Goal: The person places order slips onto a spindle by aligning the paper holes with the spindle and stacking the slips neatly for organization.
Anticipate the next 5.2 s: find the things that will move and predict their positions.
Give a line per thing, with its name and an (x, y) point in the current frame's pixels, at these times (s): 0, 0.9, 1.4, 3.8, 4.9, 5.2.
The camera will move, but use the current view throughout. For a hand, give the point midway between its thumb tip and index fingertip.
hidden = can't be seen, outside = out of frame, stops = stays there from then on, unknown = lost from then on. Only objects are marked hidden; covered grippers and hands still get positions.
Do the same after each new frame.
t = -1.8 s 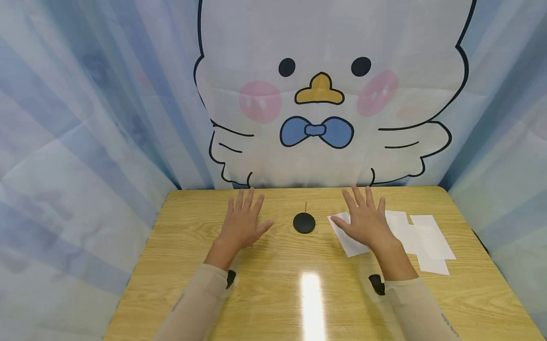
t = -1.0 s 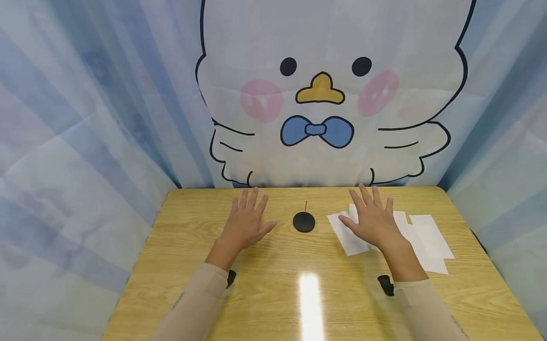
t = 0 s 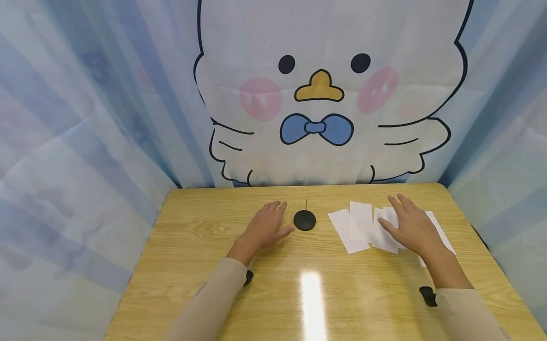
white paper order slip: (438, 230) (438, 230) (438, 230) (434, 230) (442, 205) (445, 199)
left hand: (292, 214) (303, 215) stops
right hand: (384, 207) (424, 211) (439, 220) (451, 238) (462, 213) (464, 207)

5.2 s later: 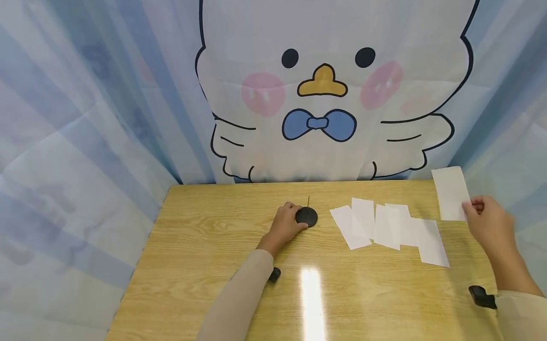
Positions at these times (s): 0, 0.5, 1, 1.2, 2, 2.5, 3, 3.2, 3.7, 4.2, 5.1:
white paper order slip: (451, 194) (424, 186) (395, 187) (386, 186) (346, 188) (334, 190) (331, 196) (330, 198) (329, 201) stops
left hand: (307, 214) (307, 214) (301, 204) (299, 196) (307, 172) (312, 175) (308, 183) (307, 185) (307, 189) (307, 192) (308, 194)
right hand: (466, 203) (441, 193) (411, 191) (402, 189) (362, 188) (349, 191) (344, 195) (342, 196) (343, 200) (344, 201) (342, 205)

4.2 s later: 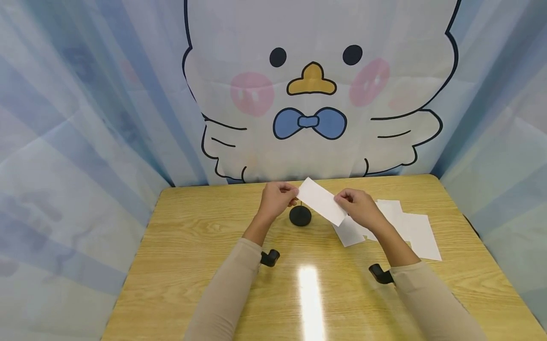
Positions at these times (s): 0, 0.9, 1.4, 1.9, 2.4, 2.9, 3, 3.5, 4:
white paper order slip: (322, 202) (322, 203) (321, 207) (319, 212) (318, 221) (316, 227) stops
left hand: (300, 191) (300, 193) (299, 196) (300, 199) (301, 203) (301, 208) (301, 209) (300, 211) (296, 208)
right hand: (336, 199) (335, 202) (334, 206) (333, 214) (331, 224) (329, 231) (329, 231) (330, 233) (338, 225)

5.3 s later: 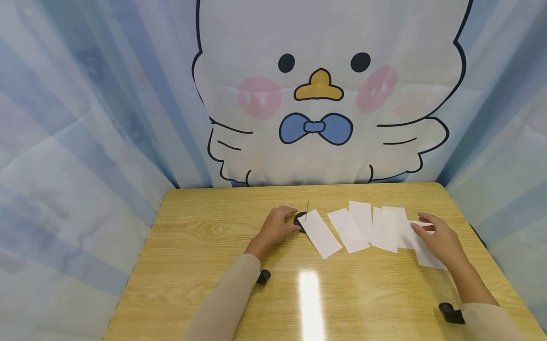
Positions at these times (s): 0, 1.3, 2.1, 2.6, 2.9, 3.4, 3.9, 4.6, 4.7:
white paper order slip: (425, 247) (425, 247) (429, 244) (432, 242) (431, 241) (425, 231) (412, 222) (390, 210) (387, 209)
right hand: (413, 218) (433, 239) (435, 239) (438, 238) (438, 237) (430, 226) (414, 217) (392, 206) (388, 205)

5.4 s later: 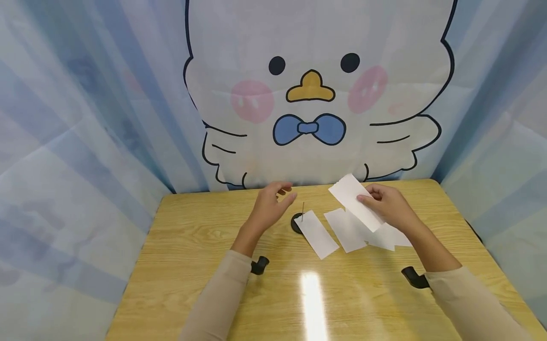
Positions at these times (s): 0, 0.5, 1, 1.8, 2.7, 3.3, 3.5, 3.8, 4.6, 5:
white paper order slip: (357, 203) (339, 200) (329, 204) (325, 206) (323, 211) (322, 212) (322, 214) (322, 214) (320, 222) (318, 229)
left hand: (296, 190) (304, 185) (307, 190) (302, 194) (301, 199) (301, 200) (302, 200) (302, 200) (301, 204) (302, 209)
right hand: (359, 198) (339, 195) (329, 199) (336, 203) (335, 207) (335, 209) (334, 211) (334, 213) (332, 221) (330, 229)

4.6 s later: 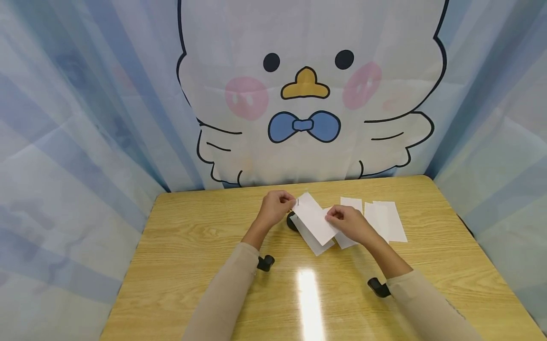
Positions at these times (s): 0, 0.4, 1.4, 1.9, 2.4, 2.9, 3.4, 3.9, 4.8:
white paper order slip: (315, 219) (314, 226) (313, 231) stops
left hand: (297, 202) (298, 206) (297, 213) (297, 214) (297, 213) (294, 211) (298, 218) stops
right hand: (327, 218) (325, 226) (325, 232) (325, 233) (328, 231) (344, 219) (368, 212) (391, 214) (397, 227)

